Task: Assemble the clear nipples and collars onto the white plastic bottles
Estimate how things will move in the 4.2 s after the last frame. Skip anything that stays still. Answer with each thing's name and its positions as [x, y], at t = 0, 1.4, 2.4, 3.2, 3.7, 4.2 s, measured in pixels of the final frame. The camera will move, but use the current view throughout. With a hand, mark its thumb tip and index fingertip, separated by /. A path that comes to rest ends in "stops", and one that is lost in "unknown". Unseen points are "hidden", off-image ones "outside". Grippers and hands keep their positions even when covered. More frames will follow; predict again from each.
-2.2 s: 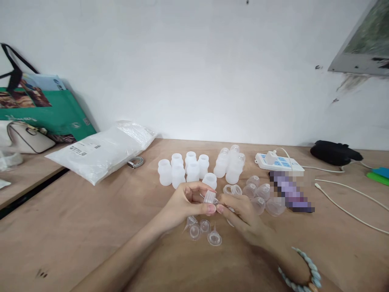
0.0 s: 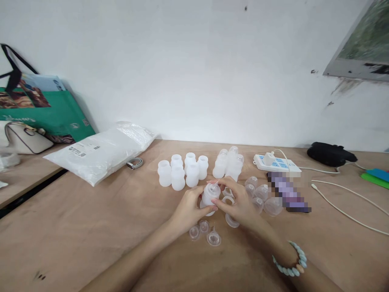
left hand: [218, 206]/[220, 191] [215, 208]/[215, 185] [217, 209]/[214, 184] stops
right hand: [213, 198]/[210, 185] [208, 198]/[217, 189] [209, 198]/[216, 189] [209, 196]/[210, 185] [210, 197]/[210, 186] [210, 199]/[213, 187]

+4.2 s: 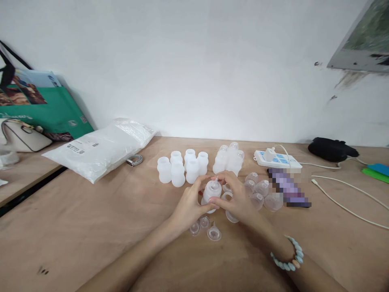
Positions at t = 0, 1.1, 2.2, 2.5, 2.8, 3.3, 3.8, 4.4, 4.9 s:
white plastic bottle: [210, 202] [210, 202] [211, 201] [211, 201] [210, 201] [209, 201] [210, 201] [209, 203] [218, 171]
clear screw collar: [213, 190] [212, 191] [213, 191] [213, 190] [212, 190] [210, 192] [212, 194] [210, 195] [221, 161]
clear dome cap: [250, 187] [250, 187] [249, 185] [249, 185] [234, 172] [211, 185] [213, 187] [211, 190] [222, 155]
right hand: [210, 195]/[213, 183] [214, 196]/[209, 174] [231, 178]/[234, 171] [250, 178]/[255, 180] [238, 171]/[231, 160] [222, 185]/[210, 192] [216, 187]/[206, 187] [214, 198]/[202, 178] [222, 169]/[223, 154]

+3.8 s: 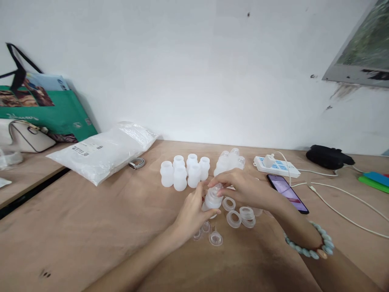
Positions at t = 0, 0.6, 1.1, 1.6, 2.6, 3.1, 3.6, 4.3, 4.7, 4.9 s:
white plastic bottle: [212, 205] [211, 208] [219, 176] [219, 172] [223, 171] stops
clear screw collar: [213, 198] [212, 199] [222, 166] [221, 162] stops
clear dome cap: [215, 191] [214, 195] [223, 160] stops
clear screw collar: [229, 204] [229, 204] [229, 204] [229, 204] [229, 204] [229, 204] [228, 203] [223, 185] [218, 195] [212, 197]
clear nipple: [205, 227] [205, 227] [205, 227] [205, 227] [205, 227] [205, 227] [207, 217] [209, 201] [205, 196] [207, 197]
right hand: [218, 191]/[208, 191] [216, 202]/[204, 182] [223, 173]/[225, 159] [221, 170]/[225, 154] [229, 192]/[228, 198] [231, 203]/[229, 202] [228, 206]/[227, 202] [224, 191]/[222, 179] [218, 203]/[213, 188] [213, 205]/[208, 189]

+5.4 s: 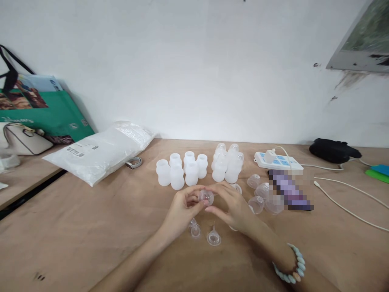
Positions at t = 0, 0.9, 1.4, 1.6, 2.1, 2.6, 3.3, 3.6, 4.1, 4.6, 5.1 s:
white plastic bottle: [202, 166] [202, 166] [202, 166] [202, 166] [202, 166] [202, 166] [202, 166] [202, 166] [198, 153] [197, 209] [200, 212]
clear screw collar: [206, 197] [207, 203] [208, 207] [207, 206] [206, 203] [207, 203] [228, 191] [226, 184] [229, 182] [222, 191] [220, 198]
clear nipple: [206, 196] [213, 202] [216, 205] [215, 205] [215, 201] [216, 203] [235, 191] [234, 186] [238, 182] [230, 188] [228, 194]
left hand: [211, 201]/[209, 190] [218, 216]/[211, 200] [218, 225]/[213, 207] [216, 222]/[212, 205] [216, 217]/[212, 201] [217, 218]/[214, 198] [226, 186]/[217, 168] [204, 167]/[206, 157] [205, 160]/[207, 145] [210, 200]/[215, 197] [211, 204]/[210, 192]
right hand: [207, 205]/[206, 193] [214, 199]/[223, 217] [217, 196]/[226, 217] [216, 196]/[225, 214] [211, 205]/[214, 204] [213, 209]/[213, 198] [222, 201]/[221, 183] [221, 191]/[223, 175] [224, 187]/[228, 172] [220, 202]/[219, 181] [219, 200]/[219, 196]

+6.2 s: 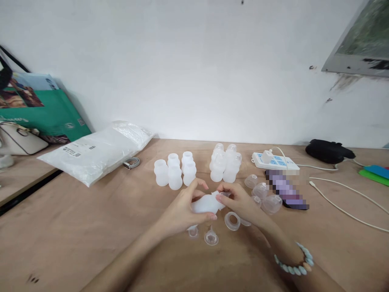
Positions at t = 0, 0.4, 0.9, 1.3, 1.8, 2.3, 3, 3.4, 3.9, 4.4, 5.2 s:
white plastic bottle: [204, 207] [210, 204] [210, 202] [209, 200] [205, 195] [201, 196] [201, 191] [201, 154] [204, 163] stops
clear screw collar: [218, 200] [220, 200] [218, 196] [222, 198] [218, 190] [214, 191] [213, 179] [206, 145] [205, 153] stops
clear nipple: [225, 197] [225, 195] [225, 193] [232, 197] [227, 187] [223, 188] hidden hidden hidden hidden hidden
clear dome cap: [250, 181] [250, 181] [250, 181] [250, 181] [261, 161] [225, 188] [220, 174] [210, 140] [207, 148] stops
left hand: [215, 217]/[209, 194] [210, 209]/[215, 199] [210, 204]/[215, 196] [218, 208]/[215, 184] [216, 205]/[211, 183] [213, 205]/[208, 182] [213, 204]/[202, 173] [169, 175]/[170, 166] [166, 173]/[168, 166] [184, 178]/[188, 182] [191, 211]/[191, 213]
right hand: [214, 196]/[220, 201] [214, 187]/[223, 202] [212, 193]/[219, 195] [254, 172]/[256, 166] [263, 166]/[263, 154] [222, 193]/[218, 181] [219, 175]/[215, 169] [208, 142]/[208, 138] [205, 151]/[205, 149] [205, 150]/[204, 142] [238, 189]/[233, 190]

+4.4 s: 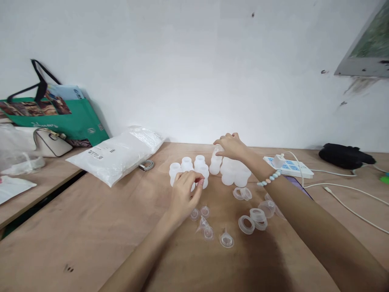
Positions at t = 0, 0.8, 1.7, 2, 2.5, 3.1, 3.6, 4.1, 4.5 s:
clear screw collar: [246, 194] [245, 194] [229, 195] [221, 194] [219, 194] [220, 193] [221, 197] [218, 195] [225, 191]
clear nipple: [205, 212] [206, 210] [216, 203] [218, 194] [219, 193] [225, 194] [227, 198] [226, 196] [233, 191]
left hand: [200, 180]/[203, 184] [206, 213]/[205, 214] [214, 203]/[216, 203] [220, 196]/[216, 189] [220, 196]/[219, 189] [228, 206]/[223, 187] [232, 211]/[220, 198] [228, 206]/[218, 197] [216, 189]/[215, 178]
right hand: [216, 153]/[215, 146] [251, 192]/[245, 193] [229, 203]/[223, 190] [222, 200]/[217, 188] [219, 198]/[218, 185] [222, 191]/[229, 200] [226, 193]/[233, 205] [226, 194]/[231, 202] [222, 200]/[222, 187]

